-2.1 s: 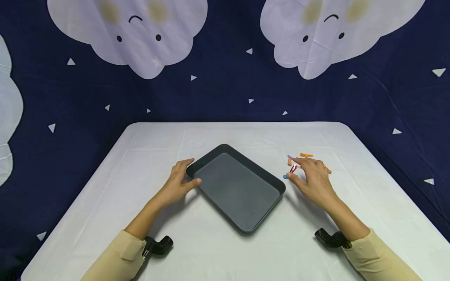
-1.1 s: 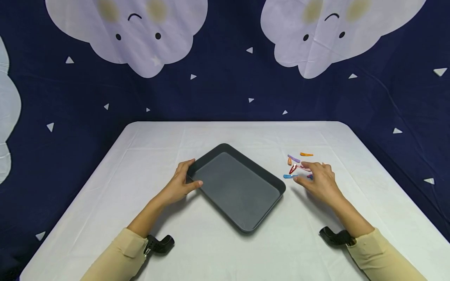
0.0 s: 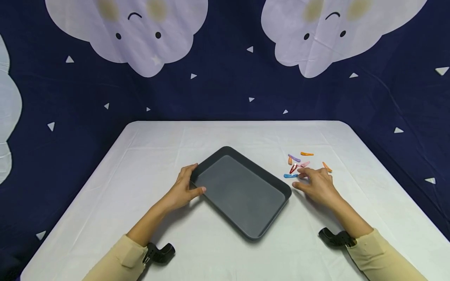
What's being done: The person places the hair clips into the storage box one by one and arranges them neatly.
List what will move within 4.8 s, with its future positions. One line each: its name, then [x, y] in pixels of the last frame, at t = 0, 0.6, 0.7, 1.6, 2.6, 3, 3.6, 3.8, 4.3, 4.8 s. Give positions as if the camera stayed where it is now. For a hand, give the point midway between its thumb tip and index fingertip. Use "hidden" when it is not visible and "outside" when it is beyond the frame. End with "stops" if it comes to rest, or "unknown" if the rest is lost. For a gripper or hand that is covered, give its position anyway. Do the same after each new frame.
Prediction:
blue snap hair clip: [291, 176] [291, 176] [290, 176] [291, 175] [290, 174] [286, 169] [267, 165] [258, 165] [239, 171] [235, 174]
right hand: [298, 177] [293, 176] [293, 176] [291, 175] [292, 173] [286, 169] [266, 166] [257, 166] [239, 172] [233, 175]

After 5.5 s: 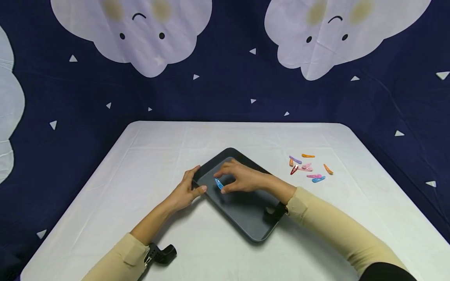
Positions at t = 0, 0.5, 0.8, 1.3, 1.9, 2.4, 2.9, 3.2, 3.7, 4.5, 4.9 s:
blue snap hair clip: [219, 184] [215, 191] [216, 191] [217, 190] [219, 191] stops
left hand: [203, 177] [202, 176] [204, 173] [208, 170] stops
right hand: [218, 185] [214, 193] [215, 192] [216, 191] [218, 191] [219, 194] [219, 193] [219, 191] [225, 179] [280, 157] [296, 160]

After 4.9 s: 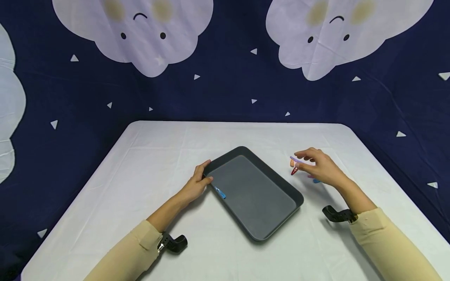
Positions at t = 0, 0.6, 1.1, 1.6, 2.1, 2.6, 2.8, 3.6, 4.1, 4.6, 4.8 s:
blue snap hair clip: [317, 181] [317, 181] [317, 181] [317, 181] [317, 181] [317, 181] [319, 180] [318, 181] [321, 179] [310, 170] [301, 167]
right hand: [297, 160] [315, 171] [323, 175] [326, 178] [323, 181] [324, 181] [323, 183] [320, 180] [321, 179] [310, 171] [302, 167]

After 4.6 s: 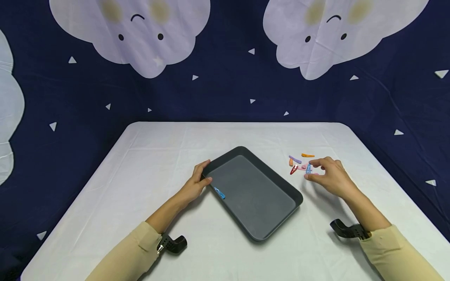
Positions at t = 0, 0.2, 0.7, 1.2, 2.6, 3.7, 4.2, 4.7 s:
blue snap hair clip: [309, 169] [299, 166] [276, 158] [255, 159] [226, 180] [223, 189] stops
right hand: [309, 170] [300, 166] [275, 160] [254, 160] [225, 180] [222, 191] stops

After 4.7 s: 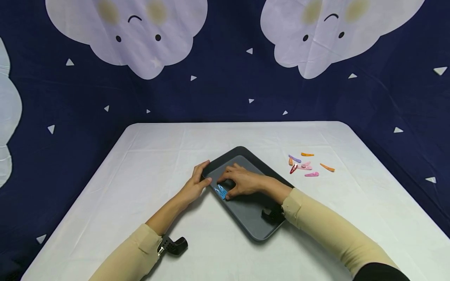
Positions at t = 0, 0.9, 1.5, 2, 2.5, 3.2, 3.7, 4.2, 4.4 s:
right hand: [222, 191] [245, 161] [275, 146] [296, 149] [308, 157] [309, 163] stops

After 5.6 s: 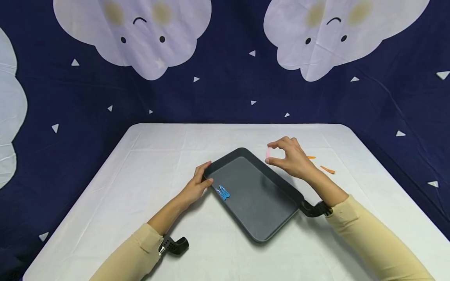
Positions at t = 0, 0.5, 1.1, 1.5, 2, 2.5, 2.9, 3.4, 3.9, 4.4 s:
light pink snap hair clip: [268, 154] [249, 157] [235, 169] [230, 177] [227, 185] [228, 188] stops
right hand: [268, 154] [249, 158] [235, 170] [229, 178] [226, 185] [227, 189] [227, 190] [227, 191] [227, 189] [237, 174]

